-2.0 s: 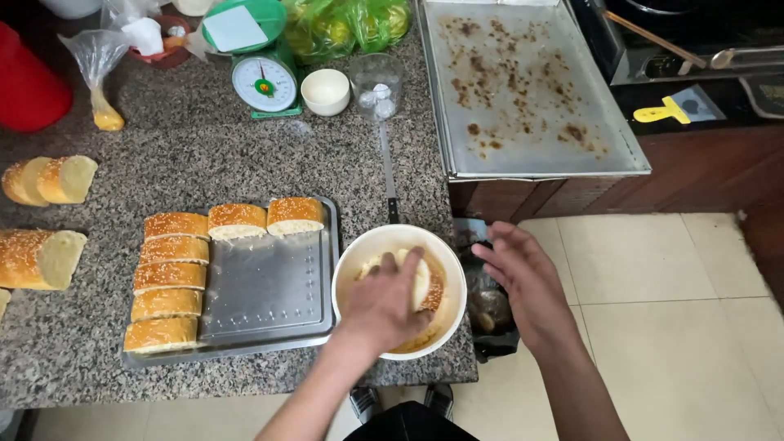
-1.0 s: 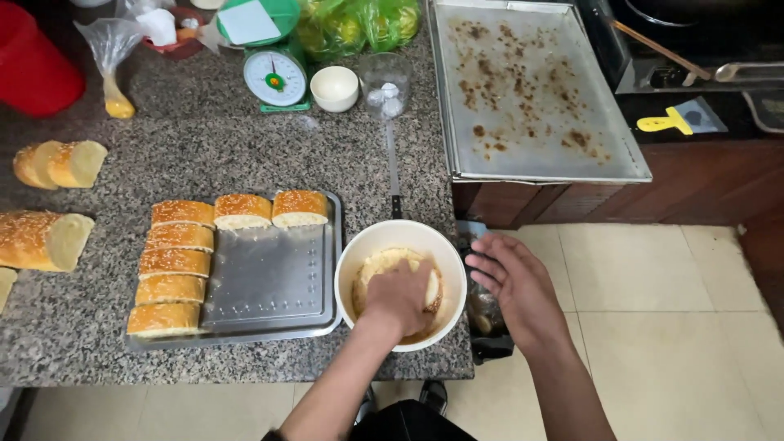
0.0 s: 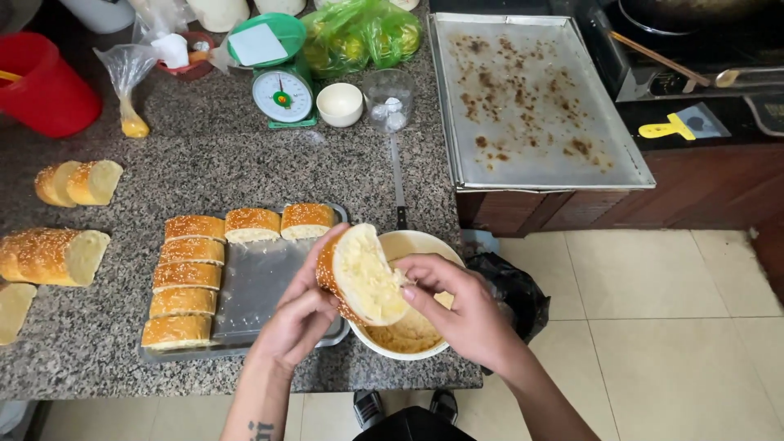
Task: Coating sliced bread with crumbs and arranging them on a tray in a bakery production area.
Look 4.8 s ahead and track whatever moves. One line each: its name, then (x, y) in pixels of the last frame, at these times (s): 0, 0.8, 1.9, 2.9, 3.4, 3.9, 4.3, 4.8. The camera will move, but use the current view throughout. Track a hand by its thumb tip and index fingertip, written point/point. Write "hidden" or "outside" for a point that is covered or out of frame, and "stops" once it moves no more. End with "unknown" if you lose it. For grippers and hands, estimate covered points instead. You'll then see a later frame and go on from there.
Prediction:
sesame bread slice: (363, 276) (360, 277) (296, 308) (257, 252) (249, 249) stops
sesame bread slice: (77, 257) (77, 257) (77, 257) (77, 257) (77, 257) (77, 257) (82, 246) (86, 237)
left hand: (335, 308)/(338, 231) (332, 308)/(339, 232) (275, 345)/(253, 272) (237, 266)/(224, 256) (222, 269)/(219, 245) (56, 291)/(81, 305) (60, 246)/(77, 271) (81, 234)/(33, 257)
right hand: (405, 292)/(397, 268) (419, 298)/(414, 289) (356, 292)/(365, 247) (271, 244)/(300, 250) (269, 245)/(287, 246) (273, 221)/(272, 230) (285, 228)/(280, 236) (262, 242)/(257, 247)

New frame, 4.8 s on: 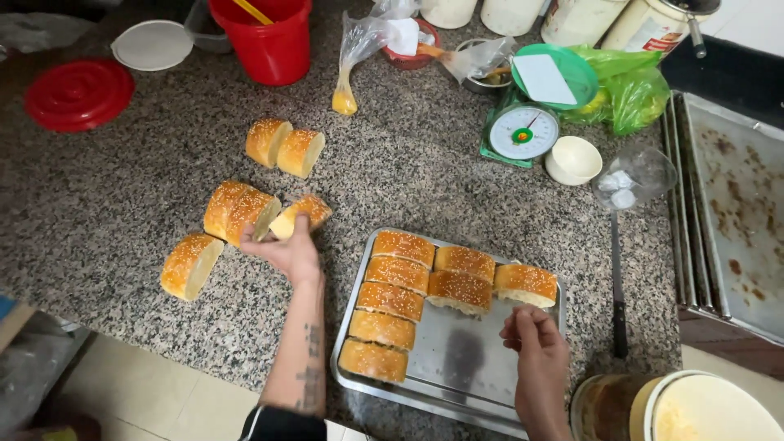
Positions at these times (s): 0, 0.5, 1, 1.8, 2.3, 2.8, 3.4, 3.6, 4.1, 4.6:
sesame bread slice: (300, 217) (497, 324) outside (744, 368) outside (691, 412) (703, 414) (688, 416) (705, 406) (694, 408)
white tub of crumbs: (708, 412) (708, 412) (708, 412) (688, 412) (727, 436) outside stops
left hand: (304, 216)/(250, 223) (477, 307)/(457, 274) outside outside/(727, 302) outside outside/(708, 396) outside/(718, 391) outside/(704, 405) (698, 430)/(703, 344) (680, 428)/(696, 351)
right hand: (522, 314)/(510, 315) (527, 382)/(557, 295) outside (744, 427)/(750, 415) (746, 428)/outside outside/(747, 426) outside outside outside outside

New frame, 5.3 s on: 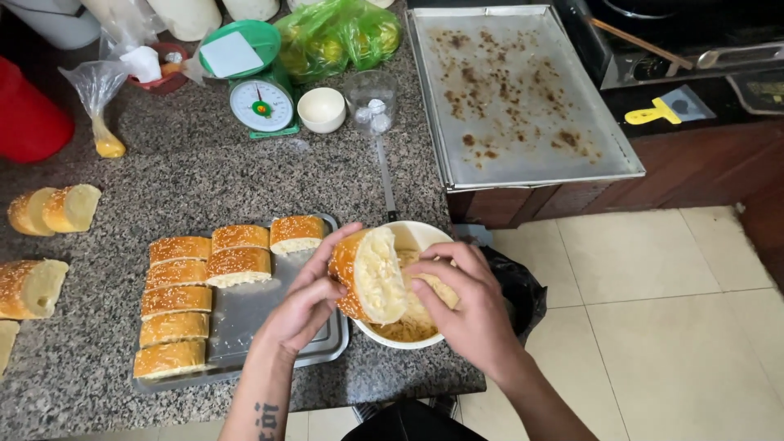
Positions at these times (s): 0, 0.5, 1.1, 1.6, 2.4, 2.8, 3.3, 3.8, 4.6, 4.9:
sesame bread slice: (369, 276) (368, 277) (363, 273) (355, 255) (427, 268) (413, 269) (418, 275) (414, 280) (372, 269) (368, 274)
left hand: (342, 294)/(356, 230) (346, 294)/(361, 229) (341, 293)/(353, 228) (331, 282)/(331, 209) (438, 331)/(423, 203) (417, 310)/(421, 248) (424, 314)/(424, 257) (419, 318)/(422, 270) (353, 300)/(360, 227) (347, 302)/(354, 230)
right hand: (415, 283)/(410, 268) (421, 274)/(422, 267) (449, 272)/(449, 267) (432, 297)/(446, 302) (446, 280)/(436, 238) (495, 232)/(496, 220) (493, 239)/(489, 228) (494, 238)/(484, 234) (404, 285)/(404, 282) (428, 284)/(421, 269)

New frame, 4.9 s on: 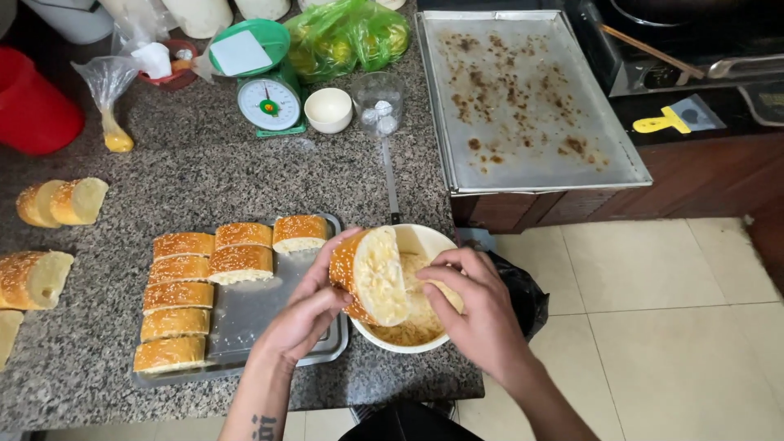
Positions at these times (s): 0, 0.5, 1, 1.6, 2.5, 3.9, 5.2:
sesame bread slice: (369, 277) (371, 284) (360, 291) (250, 301) (300, 260) stops
sesame bread slice: (7, 336) (7, 336) (7, 336) (7, 336) (7, 336) outside (423, 282)
left hand: (347, 304)/(356, 232) (348, 313)/(360, 241) (336, 318)/(344, 248) (243, 319)/(218, 296) (280, 270)/(273, 261) outside (428, 321)/(437, 259)
right hand: (428, 289)/(422, 274) (453, 269)/(452, 266) (413, 309)/(393, 284) (295, 326)/(316, 300) (323, 250)/(336, 254) (223, 248)/(234, 237) (516, 253)/(529, 234)

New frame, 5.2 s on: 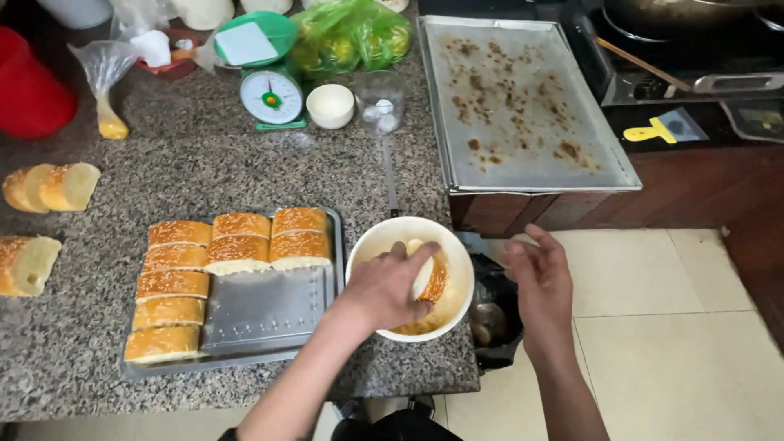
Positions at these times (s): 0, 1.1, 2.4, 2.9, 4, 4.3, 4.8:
sesame bread slice: (425, 274) (390, 258) (386, 277) (381, 273) (421, 260) (427, 276) (428, 277)
left hand: (430, 313)/(439, 252) (378, 279)/(384, 213) (366, 299)/(383, 229) (354, 294)/(372, 222) (415, 302)/(434, 231) (429, 308)/(436, 262) (432, 310)/(432, 264)
right hand: (518, 246)/(530, 229) (458, 258)/(452, 242) (409, 268)/(444, 210) (405, 276)/(436, 212) (498, 221)/(492, 210) (514, 232)/(503, 225) (506, 234)/(493, 233)

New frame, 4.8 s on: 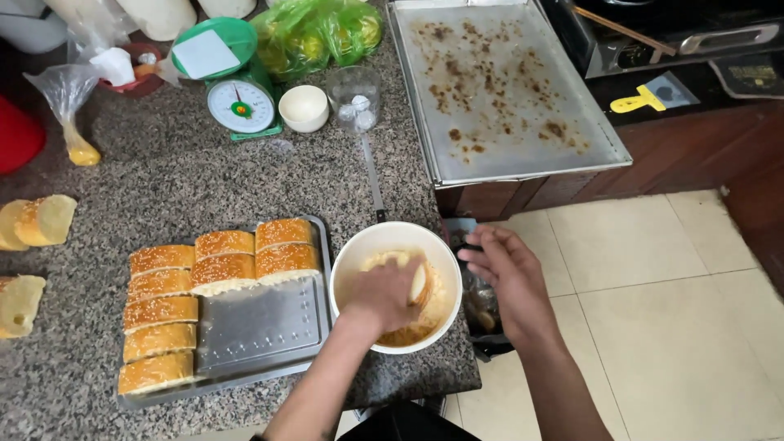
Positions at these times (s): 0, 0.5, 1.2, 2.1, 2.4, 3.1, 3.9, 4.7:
sesame bread slice: (413, 282) (375, 269) (362, 294) (356, 297) (367, 307) (226, 335) (217, 304) (206, 302)
left hand: (421, 314)/(418, 266) (341, 295)/(354, 221) (334, 318)/(354, 244) (336, 316)/(347, 244) (336, 329)/(351, 250) (215, 361)/(195, 316) (206, 333)/(202, 315) (54, 344)/(56, 339)
right hand: (488, 231)/(477, 229) (417, 274)/(411, 251) (410, 286)/(405, 265) (387, 298)/(411, 244) (381, 298)/(413, 222) (297, 311)/(304, 271) (257, 302)/(269, 299) (258, 294)/(267, 295)

